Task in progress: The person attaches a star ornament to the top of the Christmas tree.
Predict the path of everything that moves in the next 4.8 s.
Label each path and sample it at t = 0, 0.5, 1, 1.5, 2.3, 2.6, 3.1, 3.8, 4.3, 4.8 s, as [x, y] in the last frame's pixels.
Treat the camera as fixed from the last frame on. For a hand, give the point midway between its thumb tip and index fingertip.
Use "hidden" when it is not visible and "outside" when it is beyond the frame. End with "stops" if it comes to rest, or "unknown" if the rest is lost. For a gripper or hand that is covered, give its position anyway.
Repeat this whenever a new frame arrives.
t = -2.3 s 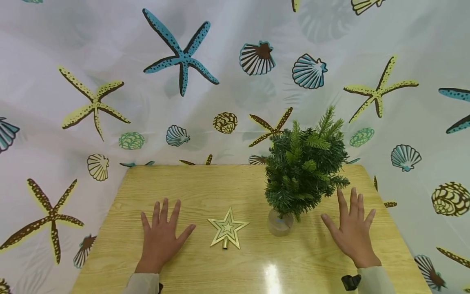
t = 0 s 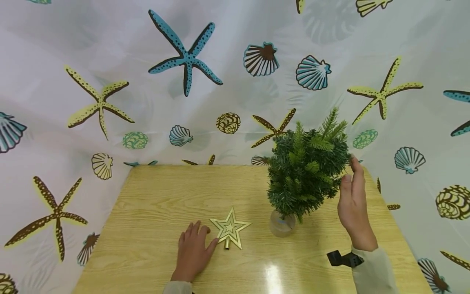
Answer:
gold star tree topper: [230, 228] [230, 228] [226, 226] [221, 222] [223, 219] [221, 213] [223, 207] [230, 195] [233, 185] [236, 180]
left hand: [205, 226] [206, 230] [204, 234] [204, 233] [206, 226] [206, 222] [208, 217] [215, 206] [219, 200] [220, 196]
right hand: [325, 161] [326, 151] [323, 146] [325, 139] [320, 132] [317, 130] [311, 131] [306, 135] [302, 136] [301, 132]

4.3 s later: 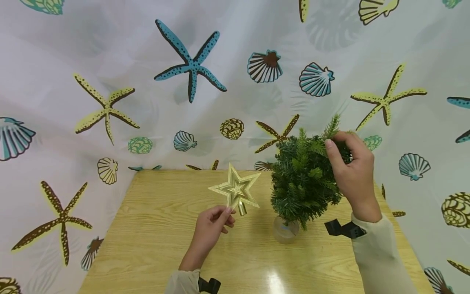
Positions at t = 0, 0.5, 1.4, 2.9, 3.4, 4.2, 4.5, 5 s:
gold star tree topper: [236, 189] [239, 185] [246, 166] [273, 132] [280, 114] [310, 92] [318, 81] [329, 74]
left hand: [222, 204] [224, 201] [229, 187] [253, 158] [259, 145] [281, 126] [288, 118] [295, 115]

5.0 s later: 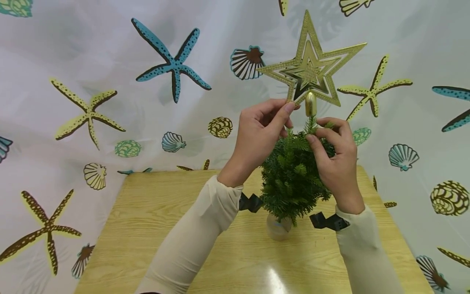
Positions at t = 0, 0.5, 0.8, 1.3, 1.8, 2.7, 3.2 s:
gold star tree topper: [310, 69] [318, 74] [321, 82] [321, 92] [321, 98] [328, 96] [330, 90]
left hand: [277, 112] [281, 114] [283, 116] [282, 120] [282, 125] [287, 125] [284, 119]
right hand: [289, 139] [290, 140] [291, 140] [291, 139] [290, 138] [294, 138] [295, 131]

